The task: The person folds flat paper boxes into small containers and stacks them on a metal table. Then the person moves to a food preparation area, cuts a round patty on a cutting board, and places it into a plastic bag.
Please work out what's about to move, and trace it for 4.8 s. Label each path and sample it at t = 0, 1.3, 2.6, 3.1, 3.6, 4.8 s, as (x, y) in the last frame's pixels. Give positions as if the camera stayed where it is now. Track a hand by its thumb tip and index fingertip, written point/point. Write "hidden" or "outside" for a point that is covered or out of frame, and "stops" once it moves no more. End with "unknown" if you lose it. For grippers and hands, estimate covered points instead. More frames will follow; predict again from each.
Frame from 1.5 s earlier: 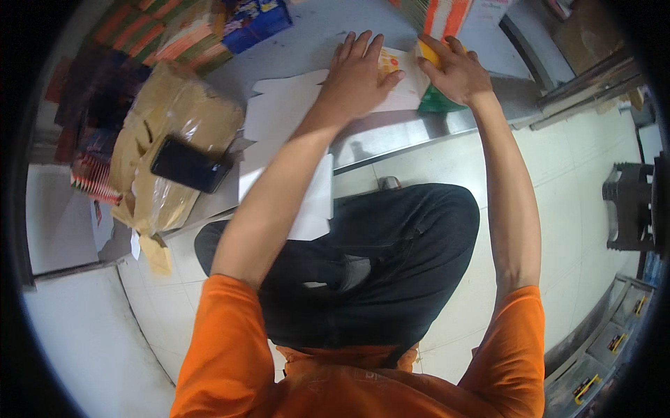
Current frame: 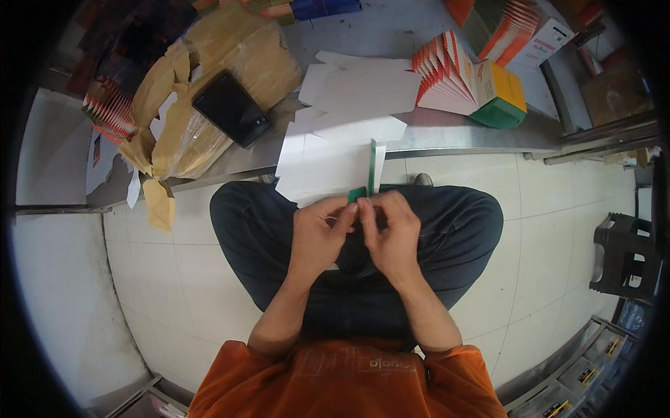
yellow, green and orange paper box: (333, 162) (328, 171) (333, 164) hidden hidden (417, 149)
left hand: (352, 207)/(354, 200) (339, 222)/(340, 208) (356, 238)/(343, 213) (352, 207)/(339, 184) (392, 245)/(383, 214) (358, 207)/(348, 174)
right hand: (362, 202)/(370, 207) (350, 220)/(351, 215) (342, 205)/(357, 186) (364, 263)/(371, 264) (402, 256)/(407, 252) (379, 267)/(409, 234)

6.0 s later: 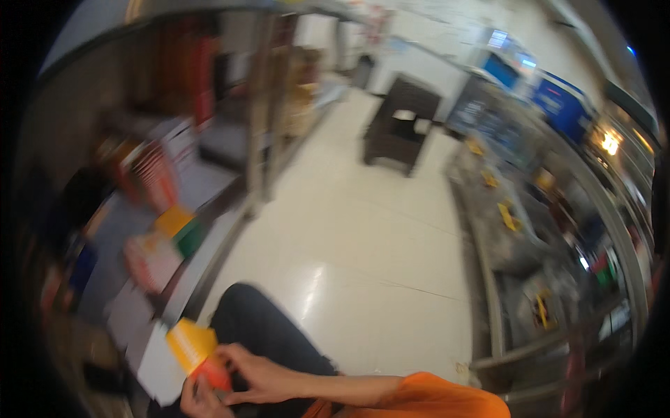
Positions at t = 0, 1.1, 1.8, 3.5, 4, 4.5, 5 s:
yellow, green and orange paper box: (196, 355) (233, 367) (237, 357) (176, 386) (169, 383) (167, 362) (164, 375)
left hand: (202, 374)/(204, 370) (249, 358)/(243, 348) (252, 349)/(248, 339) (188, 368)/(185, 363) (167, 349)/(158, 348) (206, 374)/(203, 372) (204, 375)/(201, 370)
right hand: (225, 389)/(217, 352) (254, 351)/(249, 346) (260, 338)/(261, 333) (189, 369)/(186, 364) (210, 387)/(200, 374) (207, 359)/(215, 357) (202, 374)/(201, 370)

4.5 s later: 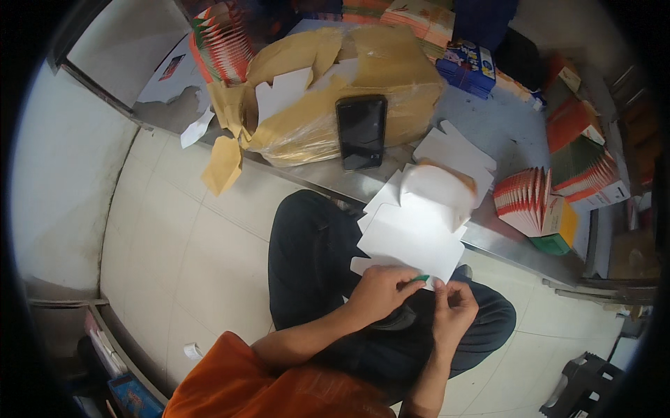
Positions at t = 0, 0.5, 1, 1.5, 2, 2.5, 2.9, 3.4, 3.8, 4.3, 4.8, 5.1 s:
yellow, green and orange paper box: (419, 225) (424, 227) (440, 235) (494, 252) (433, 290) (466, 324) (503, 327) (515, 370) (493, 359) (500, 328) (571, 219) (561, 229)
left hand: (420, 287)/(418, 279) (414, 278)/(418, 271) (404, 279)/(408, 271) (411, 296)/(428, 278) (385, 260)/(382, 250) (407, 292)/(413, 286) (424, 322)/(434, 307) (432, 317)/(444, 286) (430, 309)/(441, 276) (405, 297)/(431, 275) (551, 172)/(544, 146) (522, 213)/(539, 173)
right hand: (437, 284)/(439, 292) (420, 284)/(425, 282) (411, 285)/(417, 282) (421, 279)/(422, 266) (396, 306)/(419, 283) (428, 312)/(439, 304) (431, 329)/(453, 310) (473, 302)/(465, 316) (485, 297)/(471, 314) (466, 299)/(474, 273) (606, 237)/(603, 224) (557, 206)/(562, 195)

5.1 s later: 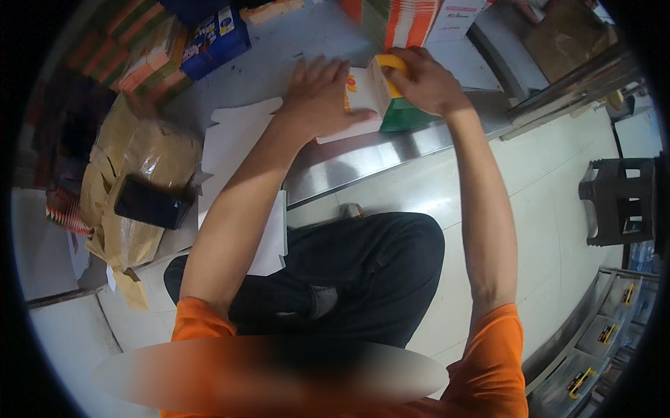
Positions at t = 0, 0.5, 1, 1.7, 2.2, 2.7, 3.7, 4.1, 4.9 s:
yellow, green and orange paper box: (377, 96) (329, 111) (152, 203) hidden hidden hidden hidden hidden hidden
left hand: (358, 109)/(338, 58) (361, 161)/(328, 110) (247, 381)/(248, 382) (252, 377)/(252, 380) (319, 354)/(323, 352) outside outside unknown
right hand: (387, 67)/(393, 49) (399, 72)/(402, 50) (191, 250)/(183, 233) (110, 284)/(105, 262) (141, 325)/(129, 257) outside outside unknown

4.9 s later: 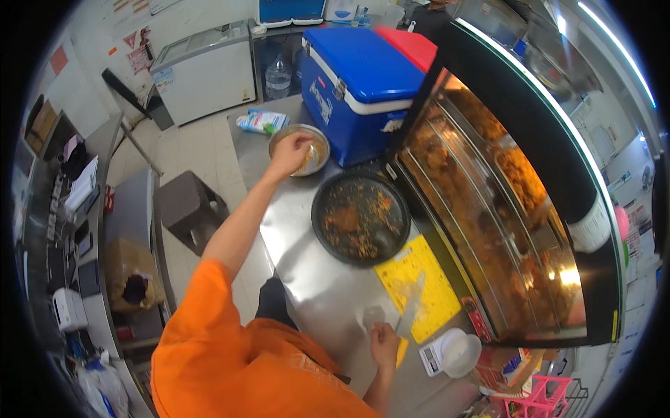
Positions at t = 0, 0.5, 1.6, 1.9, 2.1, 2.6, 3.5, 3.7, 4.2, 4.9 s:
blue cooler lid: (364, 61) (368, 56) (387, 44) (378, 42) (372, 35) (379, 66) (368, 60) stops
round white wrapped food portion: hidden hidden hidden (370, 94) (346, 43) (291, 189) (353, 321) stops
dark blue printed paper bag: (518, 363) (518, 363) (518, 363) (518, 363) (518, 363) (518, 363) (518, 363) (506, 348) hidden hidden
left hand: (310, 141)/(310, 136) (369, 85)/(369, 81) (360, 115)/(377, 112) (376, 78)/(383, 75) (348, 45)/(358, 43) (286, 179)/(299, 190) (339, 310)/(351, 300) (320, 298)/(329, 285) (278, 313)/(276, 301) (263, 326)/(261, 319)
right hand: (373, 327)/(375, 325) (373, 93)/(384, 68) (390, 43)/(402, 35) (381, 38)/(396, 34) (382, 37)/(394, 35) (359, 94)/(371, 94) (525, 349)/(524, 351) (532, 332)/(538, 332) (535, 295)/(544, 294) (420, 306)/(427, 292)

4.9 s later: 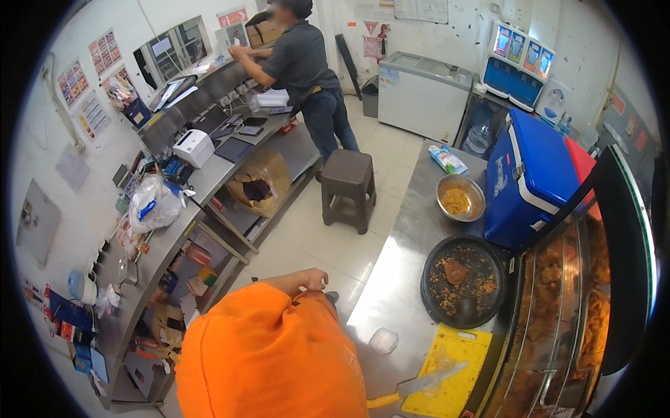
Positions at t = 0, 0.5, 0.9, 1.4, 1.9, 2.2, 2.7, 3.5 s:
dark blue printed paper bag: hidden hidden (353, 293) (317, 246) (316, 266) (317, 244) (378, 294) (375, 334)
left hand: (322, 288)/(325, 284) (385, 318)/(395, 312) (372, 267)/(377, 287) (325, 241)/(331, 251) (313, 250)/(316, 252) (298, 243)/(310, 247) (371, 273)/(377, 261) (374, 302)/(379, 298)
right hand: (439, 375)/(454, 371) (404, 347)/(419, 347) (362, 324)/(378, 328) (302, 276)/(313, 274) (294, 254)/(302, 250) (307, 267)/(312, 269) (373, 343)/(389, 351) (441, 385)/(439, 392)

